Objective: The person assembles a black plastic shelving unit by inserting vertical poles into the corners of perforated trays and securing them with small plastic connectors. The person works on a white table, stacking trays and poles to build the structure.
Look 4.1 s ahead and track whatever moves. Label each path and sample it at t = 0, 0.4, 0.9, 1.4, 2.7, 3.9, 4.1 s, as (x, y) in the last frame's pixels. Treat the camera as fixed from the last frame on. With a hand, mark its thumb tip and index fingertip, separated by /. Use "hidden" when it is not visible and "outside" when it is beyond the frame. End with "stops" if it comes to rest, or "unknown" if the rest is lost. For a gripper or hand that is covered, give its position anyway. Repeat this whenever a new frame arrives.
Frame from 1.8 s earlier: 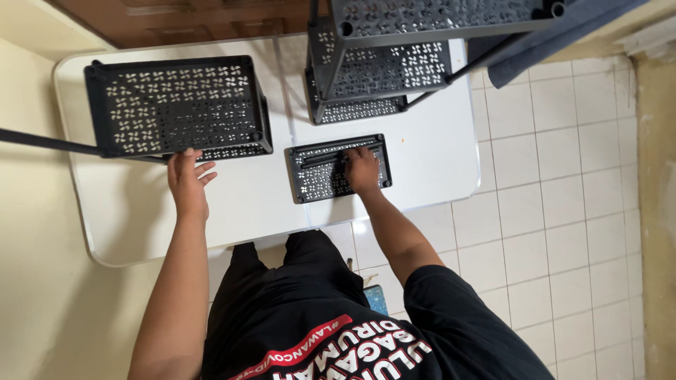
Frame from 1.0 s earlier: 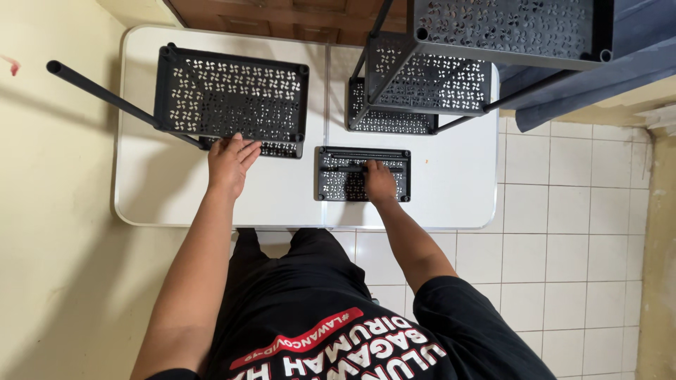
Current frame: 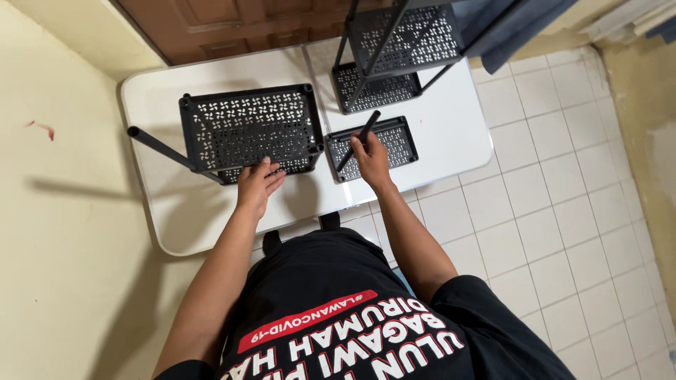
black plastic pole: (358, 141) (368, 145) (365, 134) (341, 146) (323, 139) (324, 133) (324, 133)
left hand: (266, 159)/(268, 160) (268, 156)/(271, 158) (264, 158)/(266, 158) (260, 167)/(257, 166) (319, 152)/(319, 138) stops
right hand: (353, 139)/(353, 137) (369, 140)/(371, 137) (361, 132)/(361, 128) (336, 147)/(336, 143) (316, 119)/(327, 138) (315, 106)/(324, 124) (314, 108)/(325, 127)

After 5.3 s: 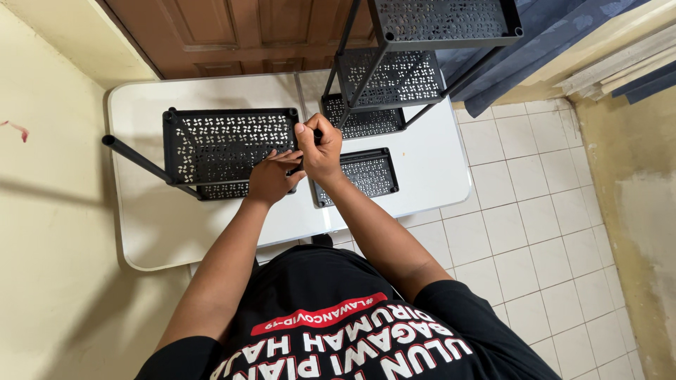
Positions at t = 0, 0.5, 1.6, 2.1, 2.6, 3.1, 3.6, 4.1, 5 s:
left hand: (305, 174)/(302, 164) (305, 174)/(301, 162) (306, 174)/(299, 164) (306, 173)/(300, 165) (306, 173)/(301, 165) (299, 175)/(296, 156) (280, 180)/(275, 156) (281, 178)/(276, 153) (276, 181)/(266, 158)
right hand: (300, 123)/(309, 140) (298, 122)/(307, 138) (297, 123)/(308, 137) (298, 121)/(308, 136) (293, 124)/(312, 136) (294, 120)/(309, 134) (288, 130)/(307, 140) (283, 125)/(301, 138) (283, 121)/(301, 141)

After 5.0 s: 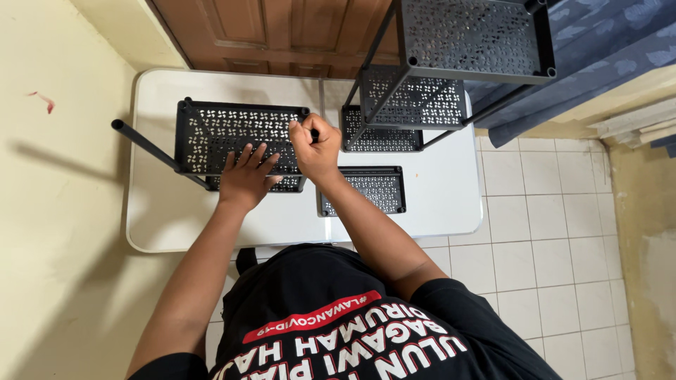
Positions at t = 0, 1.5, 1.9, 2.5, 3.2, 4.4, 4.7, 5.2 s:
black plastic pole: (311, 151) (311, 149) (310, 147) (310, 146) (309, 145) (308, 139) stops
left hand: (282, 178)/(276, 154) (264, 177)/(260, 157) unknown
right hand: (293, 121)/(309, 143) (297, 121)/(311, 139) (298, 120)/(311, 138) (297, 119)/(311, 136) (296, 117)/(310, 134) (294, 113)/(307, 129) stops

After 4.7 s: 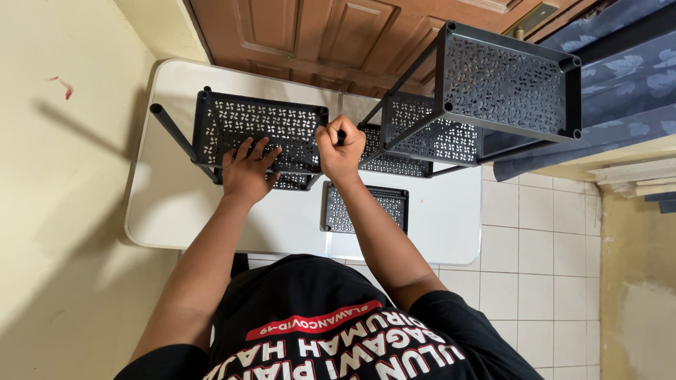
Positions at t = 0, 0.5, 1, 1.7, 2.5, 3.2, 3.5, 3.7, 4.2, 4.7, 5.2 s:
black plastic pole: (333, 151) (333, 150) (336, 147) (340, 146) (345, 149) (338, 153) (338, 154) (340, 153) (344, 149) (350, 102) (359, 84)
left hand: (277, 174)/(277, 150) (276, 173)/(276, 149) (277, 171)/(279, 148) (281, 169)/(283, 144) (283, 170)/(279, 154) (196, 128)/(194, 155) (198, 132)/(196, 157) (196, 132)/(195, 157) (191, 138)/(194, 131) (223, 177)/(218, 161) (252, 181)/(245, 189)
right hand: (323, 126)/(335, 143) (322, 130)/(336, 142) (330, 126)/(340, 138) (339, 114)/(339, 139) (339, 130)/(334, 137) (334, 132)/(335, 155) (332, 135)/(335, 157) (333, 134)/(336, 156) (308, 175)/(334, 163) (310, 146)/(323, 136) (270, 204)/(298, 162)

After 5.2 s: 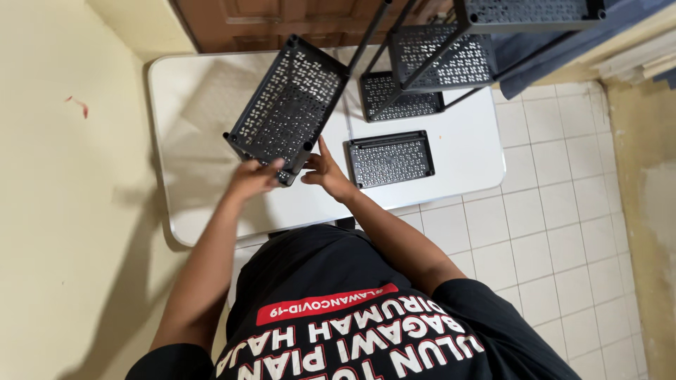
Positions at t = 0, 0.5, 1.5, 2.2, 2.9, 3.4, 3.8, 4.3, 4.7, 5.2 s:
black two-tier perforated tray rack: (287, 108) (300, 103) (277, 119) (281, 120) (260, 120) stops
black plastic pole: (368, 35) (367, 24) (266, 35) (261, 51) (204, 64) stops
left hand: (281, 160)/(275, 170) (258, 123)/(255, 113) (285, 167)/(270, 159) (297, 179)/(292, 169) (297, 171)/(287, 169) (307, 171)/(306, 161) (313, 169)/(309, 164) stops
right hand: (305, 178)/(321, 132) (304, 170)/(333, 128) (320, 160)/(340, 148) (325, 152)/(324, 144) (321, 134)/(319, 121) (334, 156)/(326, 141) (315, 177)/(315, 173) (317, 172)/(312, 168) (318, 173)/(314, 166) (314, 171)/(316, 173)

